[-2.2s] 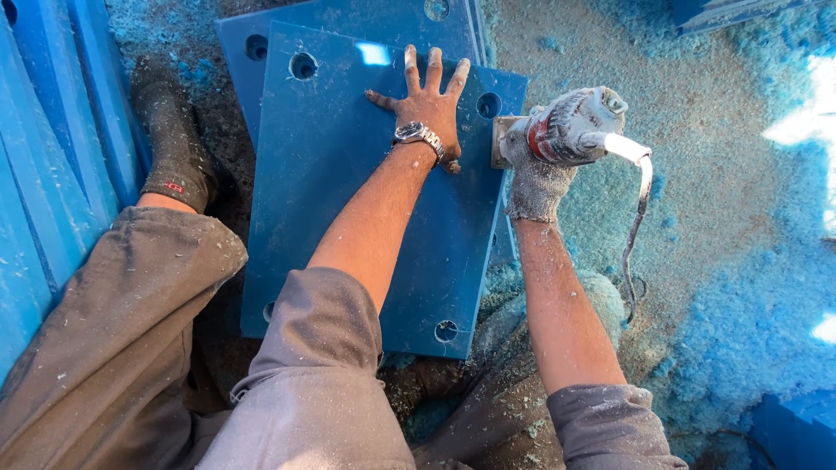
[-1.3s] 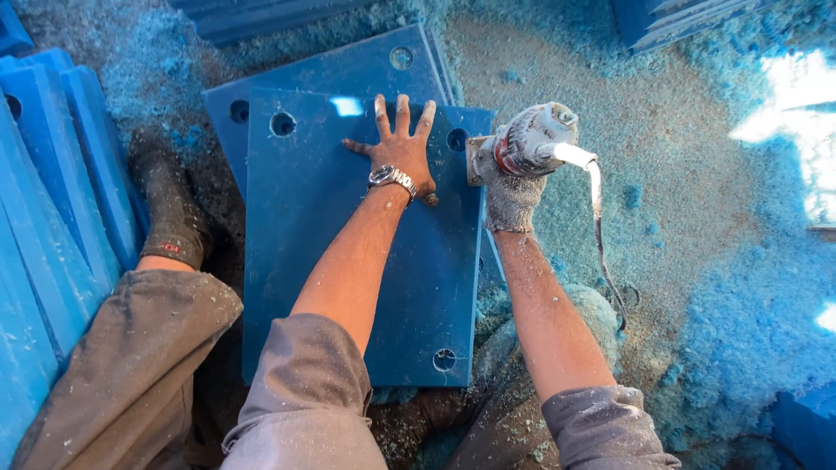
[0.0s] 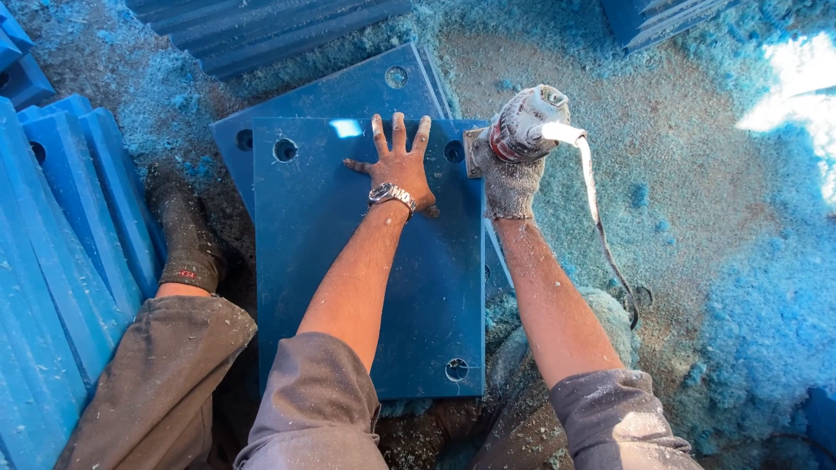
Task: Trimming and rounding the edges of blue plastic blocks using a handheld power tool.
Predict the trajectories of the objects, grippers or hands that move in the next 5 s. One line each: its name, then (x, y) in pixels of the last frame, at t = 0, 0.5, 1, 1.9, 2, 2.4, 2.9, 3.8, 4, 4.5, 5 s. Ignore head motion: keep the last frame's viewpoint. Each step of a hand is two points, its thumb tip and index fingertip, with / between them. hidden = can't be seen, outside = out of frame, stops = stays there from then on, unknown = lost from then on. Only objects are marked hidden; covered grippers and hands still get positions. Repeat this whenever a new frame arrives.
handheld trim router: (519, 131) (520, 123) (521, 115) (520, 103) (521, 101) (520, 95) (521, 90) (585, 132) (622, 212) (675, 311) (690, 360)
blue plastic block with four corner holes: (370, 255) (370, 256) (369, 256) (370, 255) (370, 255) (370, 256) (371, 256) (372, 264) (363, 274) (396, 255) (393, 267)
left hand: (435, 212)/(429, 120) (435, 212)/(431, 119) (435, 212)/(431, 120) (436, 214)/(429, 120) (436, 213)/(429, 120) (436, 214)/(429, 120) (437, 213)/(429, 120) (441, 224)/(442, 151) (480, 229)/(459, 167) (527, 291)/(536, 227) (509, 338)/(538, 288)
right hand: (478, 148)/(512, 127) (478, 140)/(516, 120) (479, 133)/(516, 113) (479, 120)/(521, 100) (479, 120)/(520, 99) (478, 115)/(522, 92) (479, 110)/(523, 88) (542, 128)/(548, 132) (607, 210)/(602, 207) (667, 317)/(678, 276) (666, 366)/(693, 326)

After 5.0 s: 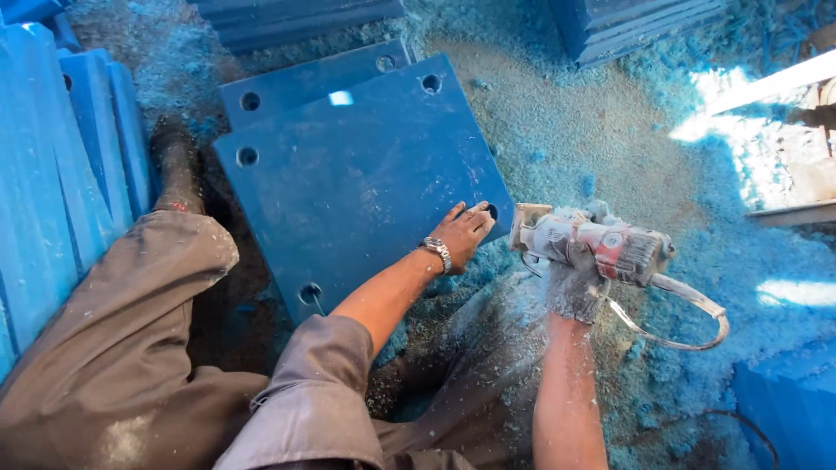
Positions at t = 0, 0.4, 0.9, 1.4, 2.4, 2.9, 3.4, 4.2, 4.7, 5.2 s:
handheld trim router: (593, 243) (526, 256) (533, 265) (512, 257) (493, 248) (491, 250) (495, 250) (499, 248) stops
blue plastic block with four corner holes: (363, 189) (342, 151) (352, 167) (337, 158) (340, 148) (337, 151) stops
left hand: (462, 263)/(490, 217) (416, 259)/(437, 235) (439, 296)/(430, 269) (433, 267)/(429, 237) (454, 275)/(449, 223) (454, 273)/(448, 230) (458, 270)/(452, 229) (464, 270)/(457, 226) (458, 268)/(436, 227) (457, 265)/(437, 231)
right hand: (573, 245)/(599, 218) (502, 261)/(533, 226) (488, 264)/(518, 240) (475, 250)/(502, 245) (467, 253)/(485, 231) (480, 251)/(481, 247) (488, 267)/(492, 254) (462, 251)/(487, 227) stops

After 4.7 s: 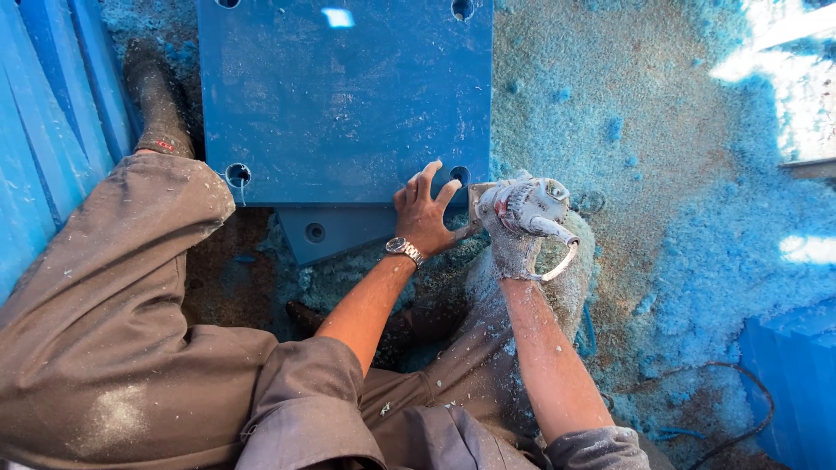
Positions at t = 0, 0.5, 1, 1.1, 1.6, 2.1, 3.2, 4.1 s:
handheld trim router: (525, 206) (525, 205) (521, 200) (522, 199) (521, 193) (520, 191) (523, 174) (526, 159)
right hand: (489, 211)/(508, 192) (488, 210)/(509, 189) (479, 203)/(508, 179) (478, 204)/(507, 179) (479, 200)/(507, 178) (477, 194)/(501, 172) (481, 180)/(505, 159) (481, 166)/(503, 151)

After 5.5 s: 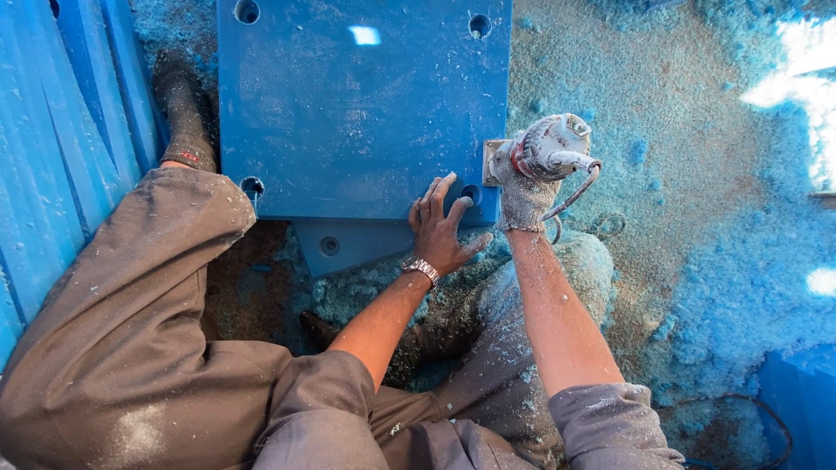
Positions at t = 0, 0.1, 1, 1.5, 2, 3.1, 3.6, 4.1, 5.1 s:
handheld trim router: (545, 150) (544, 148) (547, 132) (548, 122) (549, 113) (549, 91) (551, 84) (551, 71) (552, 50)
left hand: (488, 237)/(469, 203) (487, 237)/(469, 203) (489, 234)/(471, 202) (489, 232)/(471, 200) (488, 229)/(470, 198) (487, 224)/(471, 195) (488, 222)/(471, 194) (487, 216)/(471, 191) (486, 210)/(471, 187)
right hand: (498, 161)/(523, 147) (498, 160)/(522, 145) (499, 141)/(528, 126) (499, 135)/(528, 121) (500, 125)/(527, 109) (499, 106)/(528, 92) (501, 97)/(535, 82) (501, 86)/(537, 71) (502, 67)/(537, 49)

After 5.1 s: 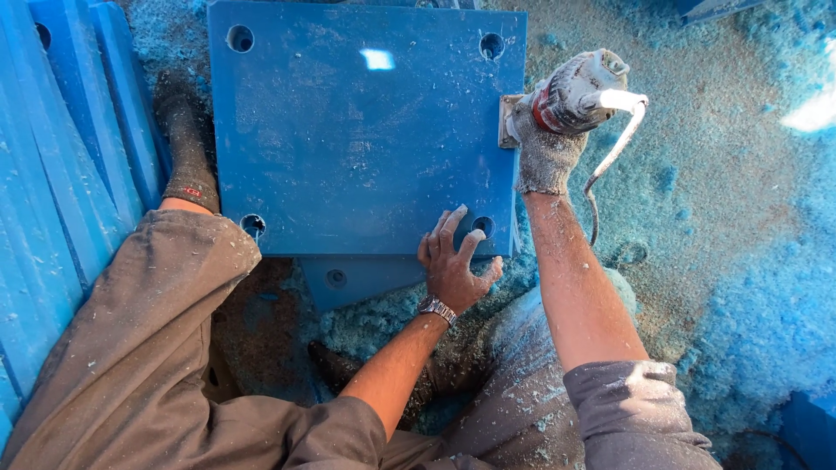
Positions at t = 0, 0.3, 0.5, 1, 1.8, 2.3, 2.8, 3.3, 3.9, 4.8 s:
handheld trim router: (571, 97) (572, 90) (573, 84) (572, 75) (575, 55) (574, 44) (576, 37) (572, 56) (557, 190) (555, 180)
blue plastic block with four corner holes: (367, 136) (368, 134) (367, 134) (367, 134) (367, 130) (366, 130) (366, 130) (368, 138) (370, 221) (364, 210)
left hand: (498, 259)/(483, 236) (498, 258)/(484, 235) (498, 257)/(483, 234) (496, 256)/(483, 233) (497, 254)/(484, 231) (497, 251)/(484, 231) (497, 253)/(484, 231) (500, 268)/(482, 234) (483, 353)/(469, 329) (472, 184)/(480, 109)
right hand: (518, 112)/(554, 94) (520, 105)/(554, 87) (519, 99)/(557, 82) (520, 92)/(560, 74) (523, 75)/(556, 58) (524, 66)/(559, 48) (521, 58)/(563, 41) (522, 74)/(560, 53) (515, 200)/(547, 177) (508, 184)/(531, 162)

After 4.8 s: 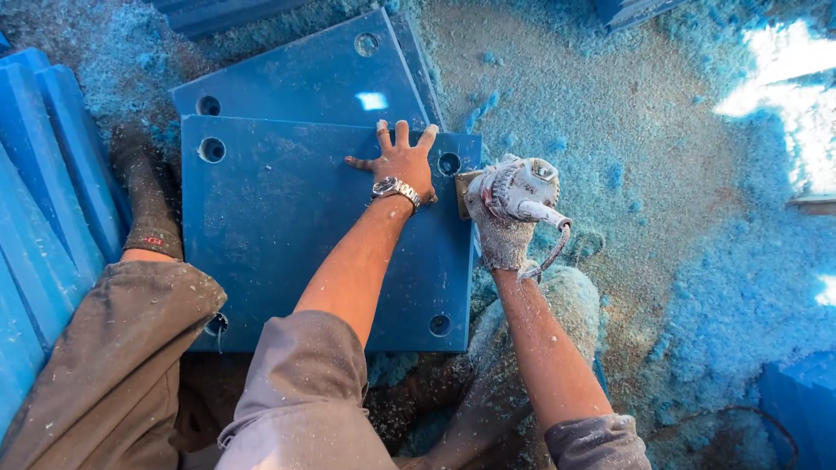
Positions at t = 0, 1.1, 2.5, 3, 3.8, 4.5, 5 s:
handheld trim router: (513, 191) (517, 184) (521, 160) (523, 148) (524, 138) (525, 127) (527, 114)
right hand: (468, 198)/(489, 175) (470, 185)/(493, 166) (474, 168)/(502, 147) (474, 161)/(508, 143) (477, 150)/(509, 129) (480, 137)/(511, 120) (481, 128)/(512, 110)

